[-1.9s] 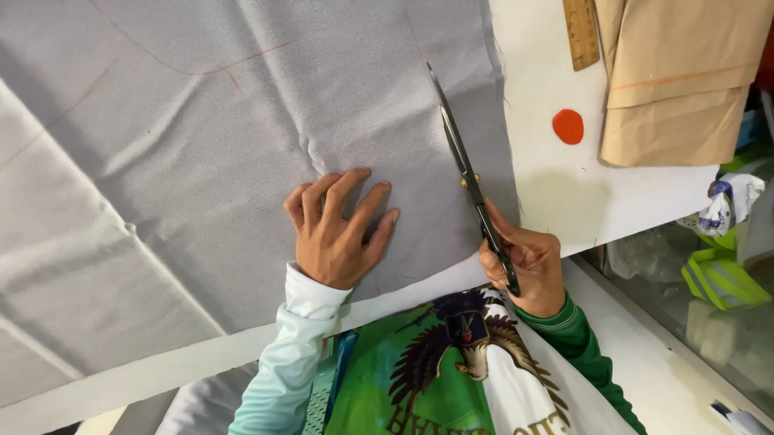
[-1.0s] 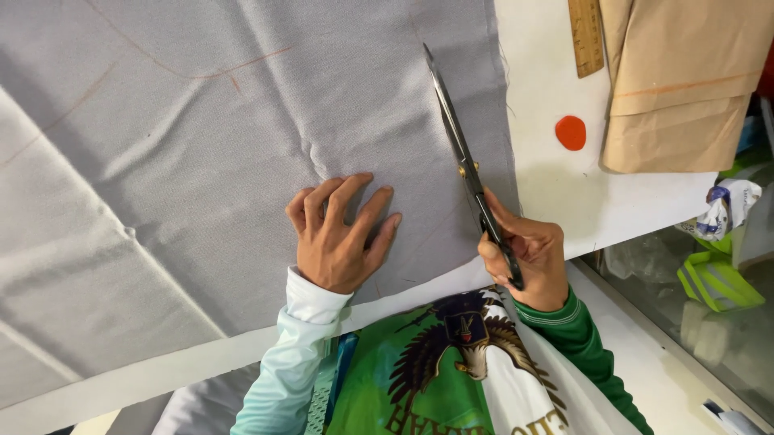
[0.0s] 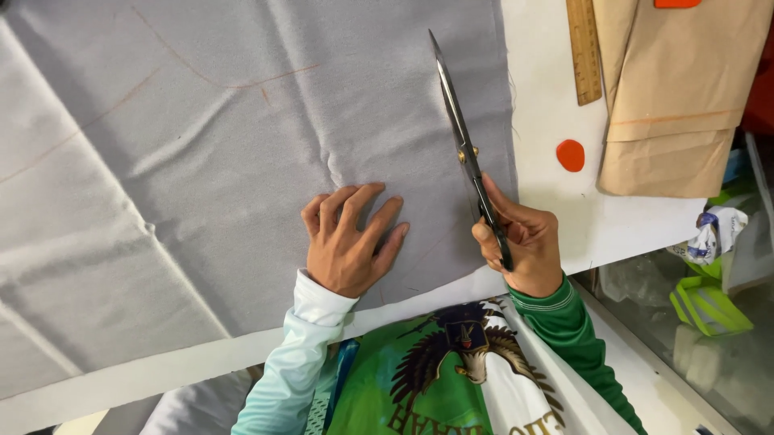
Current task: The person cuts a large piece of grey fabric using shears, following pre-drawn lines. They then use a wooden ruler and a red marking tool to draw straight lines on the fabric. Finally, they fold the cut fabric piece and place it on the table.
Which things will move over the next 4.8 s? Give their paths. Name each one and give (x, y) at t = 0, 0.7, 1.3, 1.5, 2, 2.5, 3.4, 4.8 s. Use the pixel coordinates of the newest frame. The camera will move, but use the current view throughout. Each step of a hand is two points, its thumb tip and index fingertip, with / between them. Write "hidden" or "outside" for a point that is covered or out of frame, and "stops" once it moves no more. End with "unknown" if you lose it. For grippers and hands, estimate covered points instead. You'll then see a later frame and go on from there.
black tailor's shears: (468, 153) (468, 155) (603, 196) (633, 195) (641, 194) (564, 211) (663, 75) outside
black ring-shaped fabric weight: hidden outside outside outside (340, 41) (123, 294) (140, 267) (140, 267)
left hand: (404, 222)/(400, 203) (401, 228)/(398, 209) outside outside (430, 9)/outside (168, 264)/(72, 273) (418, 138)/(409, 118) (480, 160)/(431, 89)
right hand: (475, 229)/(484, 180) (476, 228)/(484, 184) (611, 267)/(617, 208) (638, 265)/(641, 212) (648, 270)/(649, 213) (602, 284)/(578, 219) (715, 128)/(684, 76) (744, 3)/outside

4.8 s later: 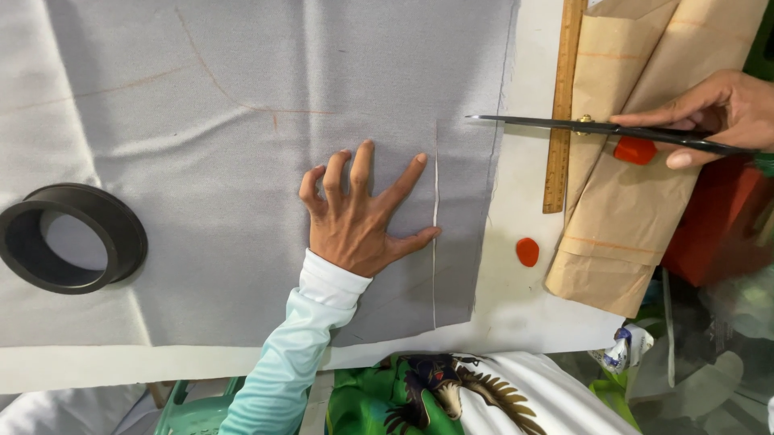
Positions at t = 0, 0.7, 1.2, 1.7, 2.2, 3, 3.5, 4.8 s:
black tailor's shears: (599, 128) (597, 119) (588, 121) (572, 124) (559, 127) (535, 129) (520, 129) (477, 125)
right hand: (669, 168)/(622, 124) (676, 153)/(624, 112) (664, 155)/(613, 115) (645, 156)/(595, 113) (640, 166)/(588, 119) (606, 168)/(561, 119) (585, 166)/(545, 118) (543, 160)/(499, 117)

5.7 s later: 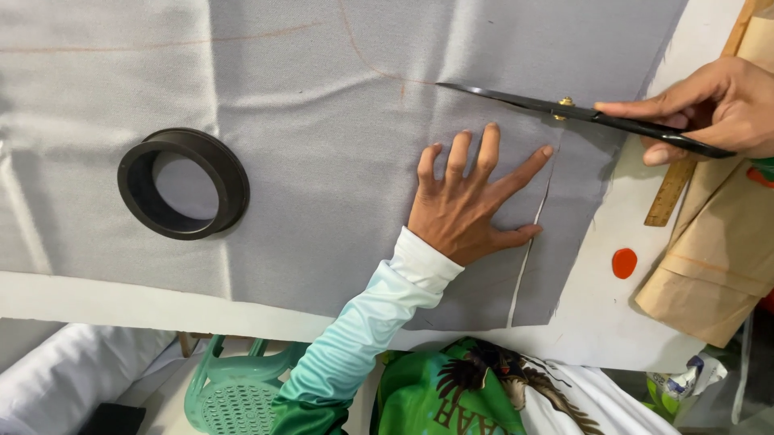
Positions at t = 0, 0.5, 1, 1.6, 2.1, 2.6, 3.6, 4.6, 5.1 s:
black tailor's shears: (577, 112) (555, 110) (557, 101) (549, 107) (547, 109) (526, 118) (495, 141) (448, 160) (433, 165)
left hand: (537, 226)/(545, 147) (539, 230)/(545, 148) (554, 246)/(550, 152) (429, 174)/(394, 101) (426, 170)/(394, 102) (427, 174)/(393, 103) (421, 171)/(366, 96) (412, 164)/(365, 93) (408, 165)/(367, 98)
right hand: (644, 164)/(603, 110) (615, 159)/(581, 105) (635, 147)/(579, 103) (620, 159)/(580, 105) (620, 162)/(579, 104) (590, 179)/(558, 118) (534, 212)/(527, 150) (455, 238)/(472, 178) (434, 246)/(451, 191)

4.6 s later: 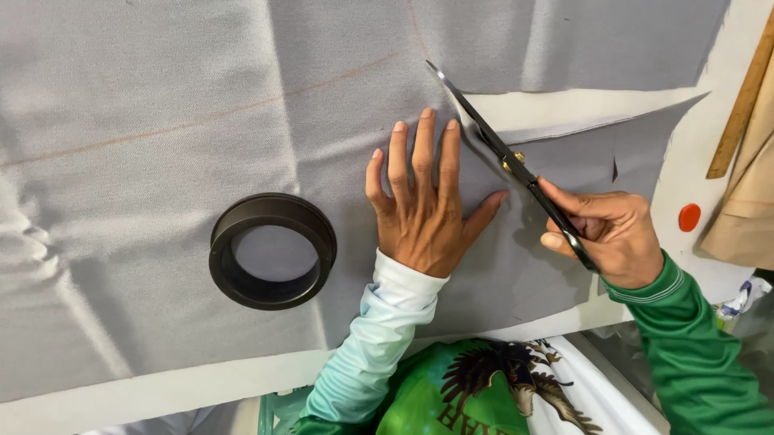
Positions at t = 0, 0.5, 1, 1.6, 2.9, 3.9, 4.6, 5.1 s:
black tailor's shears: (515, 166) (503, 174) (499, 169) (491, 169) (583, 68) outside outside outside
left hand: (507, 185)/(450, 126) (500, 187)/(449, 130) (497, 187)/(446, 130) (491, 189)/(445, 132) (494, 198)/(446, 135) (495, 185)/(449, 121) stops
right hand: (542, 242)/(546, 180) (525, 255)/(528, 196) (523, 252)/(521, 194) (514, 249)/(513, 192) (677, 108)/(610, 63) outside unknown

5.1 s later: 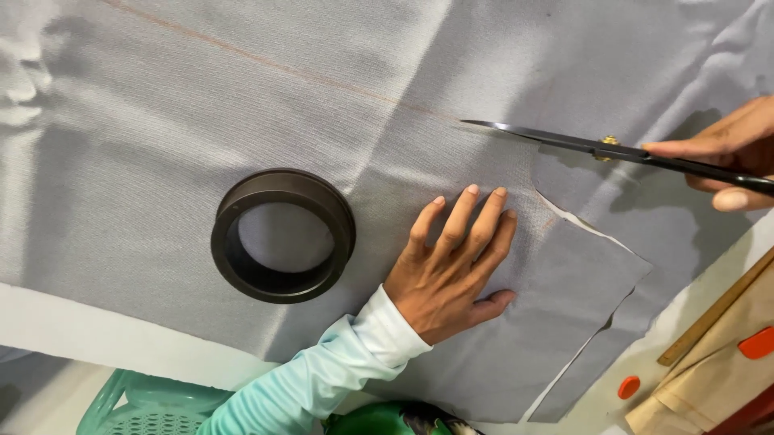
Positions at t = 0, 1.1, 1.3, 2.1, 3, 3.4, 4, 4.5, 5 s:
black tailor's shears: (616, 151) (564, 145) (547, 141) (514, 128) (474, 109) (437, 102) (392, 90) (473, 130) (634, 415)
left hand: (508, 291)/(508, 215) (507, 299)/(502, 221) (505, 300)/(500, 223) (503, 302)/(496, 221) (501, 300)/(489, 222) (502, 302)/(486, 223) (499, 296)/(489, 224) (509, 297)/(507, 221) (517, 301)/(507, 263)
right hand: (711, 206)/(644, 150) (642, 210)/(592, 142) (618, 203)/(574, 140) (585, 191)/(548, 131) (545, 171)/(503, 110) (510, 166)/(468, 107) (465, 156)/(426, 93) (538, 218)/(505, 142) outside

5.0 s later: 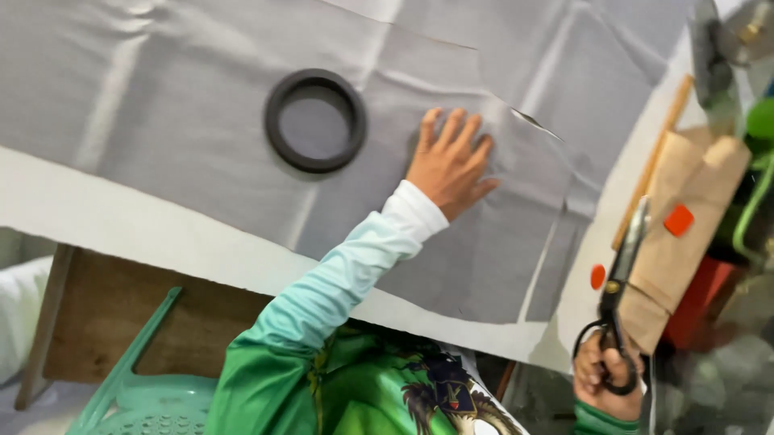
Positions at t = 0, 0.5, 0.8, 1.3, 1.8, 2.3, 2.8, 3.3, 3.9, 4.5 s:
black tailor's shears: (613, 292) (596, 338) (559, 272) (384, 71) (427, 77) (435, 66) (395, 47) (367, 50) (351, 39) (326, 27)
left hand: (496, 185)/(482, 143) (485, 417)/(480, 408) (379, 320)/(383, 308) (61, 46)/(29, 16) (84, 50)/(52, 10) (90, 45)/(62, 4) (82, 34)/(63, 3) (77, 30)/(58, 1) (62, 23)/outside (56, 21)/outside
right hand: (610, 353)/(596, 359) (589, 396)/(560, 394) (557, 334)/(542, 304) (414, 133)/(410, 88) (466, 113)/(448, 84) (489, 95)/(459, 63) (444, 72)/(415, 45) (411, 84)/(389, 45) (395, 66)/(369, 34) (368, 52)/(346, 23)

